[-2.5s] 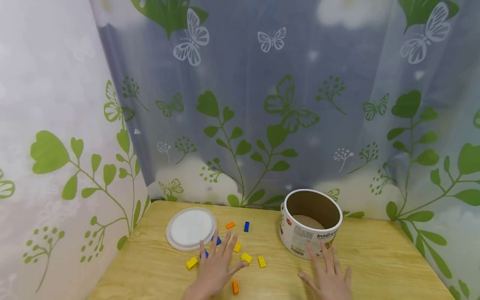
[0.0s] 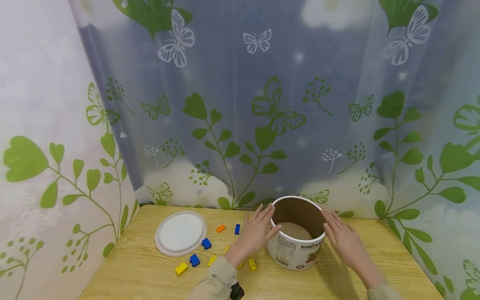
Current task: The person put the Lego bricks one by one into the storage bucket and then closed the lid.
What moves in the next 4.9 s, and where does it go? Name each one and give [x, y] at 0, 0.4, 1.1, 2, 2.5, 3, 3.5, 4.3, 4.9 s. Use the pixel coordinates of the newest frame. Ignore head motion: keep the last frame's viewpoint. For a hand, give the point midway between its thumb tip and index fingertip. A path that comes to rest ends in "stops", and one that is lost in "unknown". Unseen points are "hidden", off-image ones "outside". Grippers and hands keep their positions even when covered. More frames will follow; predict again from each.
white round storage bucket: [296, 233] [294, 238] [290, 245] [281, 256] stops
left hand: [276, 213] [274, 217] [268, 225] [259, 236] [256, 237] [257, 236] [241, 228] [190, 255] [191, 258]
right hand: [319, 214] [318, 218] [315, 225] [307, 238] [305, 235] [298, 230] stops

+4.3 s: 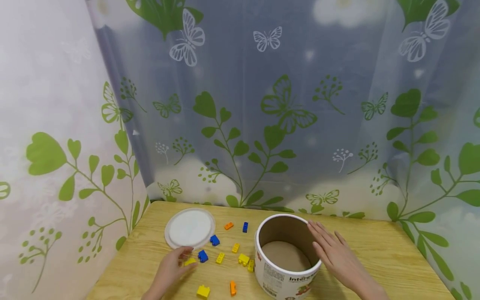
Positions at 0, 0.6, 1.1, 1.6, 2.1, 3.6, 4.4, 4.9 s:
yellow Lego brick: [190, 262] [193, 259] [210, 245] [238, 233] [265, 227] [282, 246] hidden hidden
left hand: [198, 251] [200, 254] [216, 241] [243, 229] [268, 224] [288, 223] [265, 208] [238, 216]

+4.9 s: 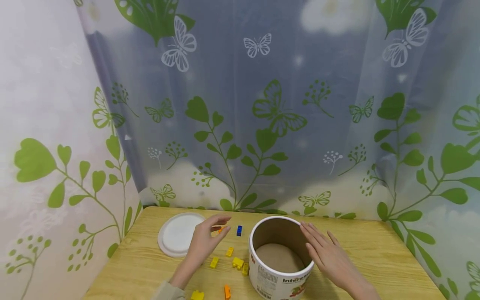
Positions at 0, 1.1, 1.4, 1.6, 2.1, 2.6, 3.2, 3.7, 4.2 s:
yellow Lego brick: [197, 295] [197, 295] [197, 295] [198, 294] [202, 277] [218, 249] [238, 233] [263, 228] [278, 231]
left hand: [231, 219] [211, 282] [208, 288] [207, 288] [210, 273] [226, 245] [244, 229] [268, 226] [282, 227]

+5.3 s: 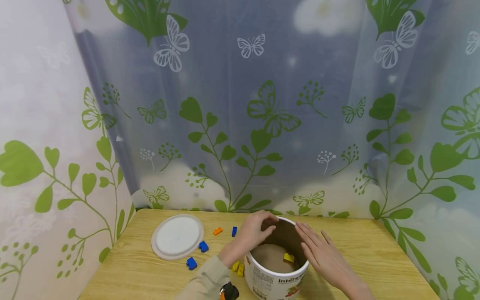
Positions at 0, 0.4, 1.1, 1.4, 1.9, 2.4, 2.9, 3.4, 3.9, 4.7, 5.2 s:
blue Lego brick: [191, 263] [191, 263] [191, 263] [191, 263] [190, 262] [192, 263] [202, 246] [215, 237] [243, 224] [271, 232] [272, 233]
left hand: [275, 221] [261, 212] [221, 221] [207, 236] [199, 254] [200, 256] [210, 242] [222, 231] [247, 220] [275, 228] [275, 228]

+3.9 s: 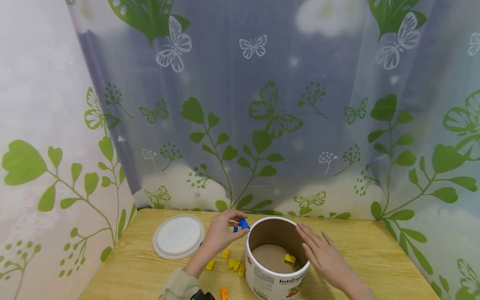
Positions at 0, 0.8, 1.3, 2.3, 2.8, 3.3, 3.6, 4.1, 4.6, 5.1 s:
blue Lego brick: [244, 224] [272, 232] [273, 234] [274, 247] stops
blue Lego brick: [201, 244] [201, 244] [201, 244] [201, 244] [201, 244] [201, 244] [204, 246] [205, 249] [208, 245] [218, 234]
left hand: [248, 220] [276, 229] [276, 228] [250, 211] [222, 217] [210, 235] [209, 239] [211, 245] [214, 241] [223, 229]

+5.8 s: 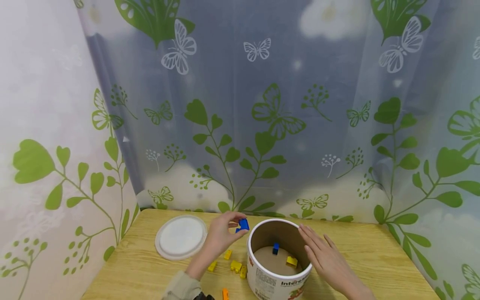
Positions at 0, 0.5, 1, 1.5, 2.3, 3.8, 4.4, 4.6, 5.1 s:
blue Lego brick: [244, 224] [268, 230] [277, 237] [278, 240] [281, 261] stops
small yellow Lego brick: [212, 266] [212, 266] [212, 266] [212, 266] [212, 266] [213, 263] [217, 252] [223, 244] [237, 230]
left hand: [246, 220] [270, 226] [279, 234] [280, 234] [249, 216] [218, 260] [221, 248] [225, 240] [240, 226]

